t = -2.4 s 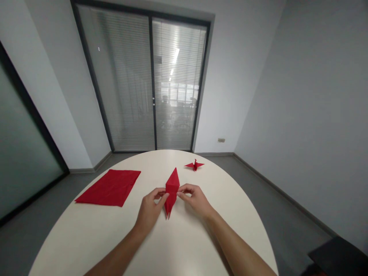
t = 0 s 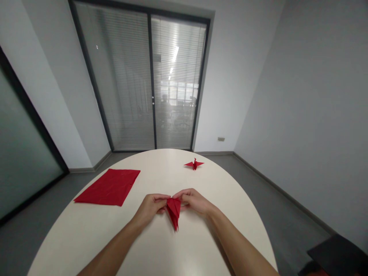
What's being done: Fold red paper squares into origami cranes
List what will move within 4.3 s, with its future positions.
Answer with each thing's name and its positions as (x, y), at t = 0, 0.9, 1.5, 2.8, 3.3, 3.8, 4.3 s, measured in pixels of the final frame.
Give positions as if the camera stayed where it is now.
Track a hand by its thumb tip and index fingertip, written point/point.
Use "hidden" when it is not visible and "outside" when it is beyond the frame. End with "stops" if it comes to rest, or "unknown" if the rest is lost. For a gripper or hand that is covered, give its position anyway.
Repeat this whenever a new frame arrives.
red origami crane: (174, 209) (175, 206) (177, 211) (171, 195) (172, 200) (171, 192) (171, 195)
left hand: (170, 201)/(171, 200) (172, 201)/(170, 200) (173, 202)/(171, 204) (166, 194)/(166, 194) (168, 196)/(171, 199) (168, 193)/(168, 194) (170, 194)/(168, 195)
right hand: (177, 199)/(172, 199) (176, 200)/(173, 195) (176, 204)/(175, 202) (175, 194)/(175, 194) (177, 192)/(176, 193) (173, 199)/(172, 187) (174, 197)/(173, 190)

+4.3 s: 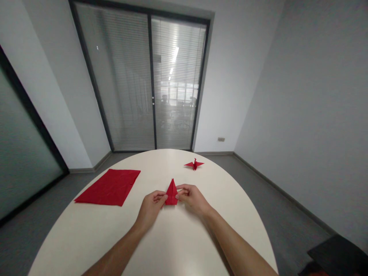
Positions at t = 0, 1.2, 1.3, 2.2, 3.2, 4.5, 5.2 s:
right hand: (174, 197)/(173, 190) (175, 197)/(176, 194) (175, 197)/(175, 195) (175, 198)/(175, 190) (174, 196)/(175, 194) (178, 191)/(178, 192) (182, 185)/(181, 178)

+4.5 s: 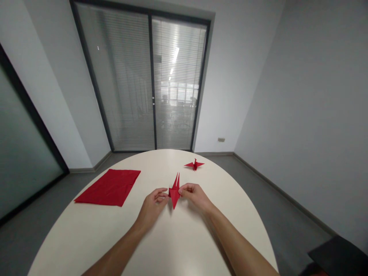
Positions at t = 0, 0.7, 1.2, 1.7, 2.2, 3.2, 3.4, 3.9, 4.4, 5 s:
left hand: (169, 197)/(168, 190) (169, 199)/(171, 196) (169, 198)/(170, 196) (168, 196)/(169, 195) (167, 196)/(169, 194) (167, 197)/(169, 196) stops
right hand: (178, 191)/(179, 193) (182, 185)/(182, 178) (183, 184)/(185, 185) (180, 188)/(182, 190) (180, 188)/(180, 189) (180, 187)/(180, 187) (180, 188)/(179, 188) (180, 191)/(178, 190) (180, 190)/(181, 189) (179, 189)/(182, 186)

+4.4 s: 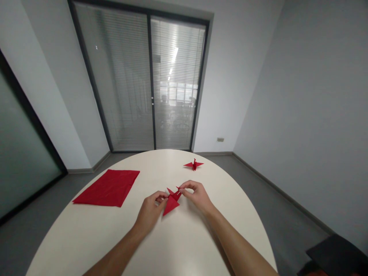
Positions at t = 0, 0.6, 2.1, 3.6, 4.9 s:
red origami crane: (172, 201) (172, 202) (170, 194) (196, 175) (196, 174)
right hand: (180, 190)/(181, 189) (179, 189)/(181, 186) (173, 203)/(174, 192) (195, 178)/(201, 178) (198, 178)/(202, 178)

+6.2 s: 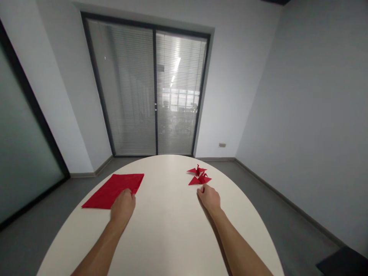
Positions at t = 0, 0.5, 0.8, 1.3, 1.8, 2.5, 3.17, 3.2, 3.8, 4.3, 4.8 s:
red paper square: (116, 191) (121, 177) (150, 183) (168, 208) (175, 218) (176, 218) (177, 214) (177, 214) (176, 216) (176, 214) (172, 211)
left hand: (132, 194)/(132, 195) (129, 185)/(129, 183) (154, 196)/(156, 198) (170, 214)/(167, 199) (169, 220)/(171, 205) (172, 211)/(170, 197) (172, 212)/(174, 200) (172, 213)/(174, 201) (169, 215)/(174, 200) (171, 228)/(174, 208) (168, 238)/(168, 209)
right hand: (201, 190)/(202, 193) (194, 195)/(197, 198) (193, 181)/(191, 191) (193, 206)/(193, 204) (173, 207)/(171, 197) (178, 207)/(183, 194) (177, 207)/(177, 195) (177, 207)/(177, 195) (179, 213)/(178, 197) (179, 215)/(177, 199) (184, 240)/(177, 207)

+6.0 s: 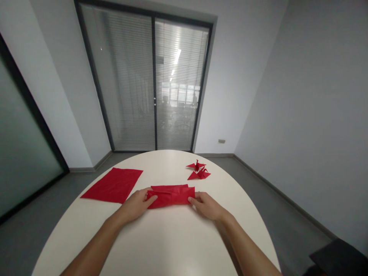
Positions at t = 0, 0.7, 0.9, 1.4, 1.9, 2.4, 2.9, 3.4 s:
red paper square: (170, 196) (171, 198) (172, 199) (172, 204) (170, 205) (173, 204) (174, 200) (173, 198)
left hand: (158, 195)/(157, 199) (155, 191)/(153, 181) (163, 202)/(167, 197) (169, 215)/(174, 200) (163, 209)/(162, 195) (174, 216)/(173, 199) (174, 211)/(175, 199) (171, 208)/(177, 203)
right hand: (188, 198)/(190, 208) (187, 195)/(185, 187) (188, 195)/(188, 184) (176, 203)/(174, 192) (172, 213)/(173, 194) (175, 212)/(177, 192) (183, 213)/(180, 195) (184, 205)/(177, 202)

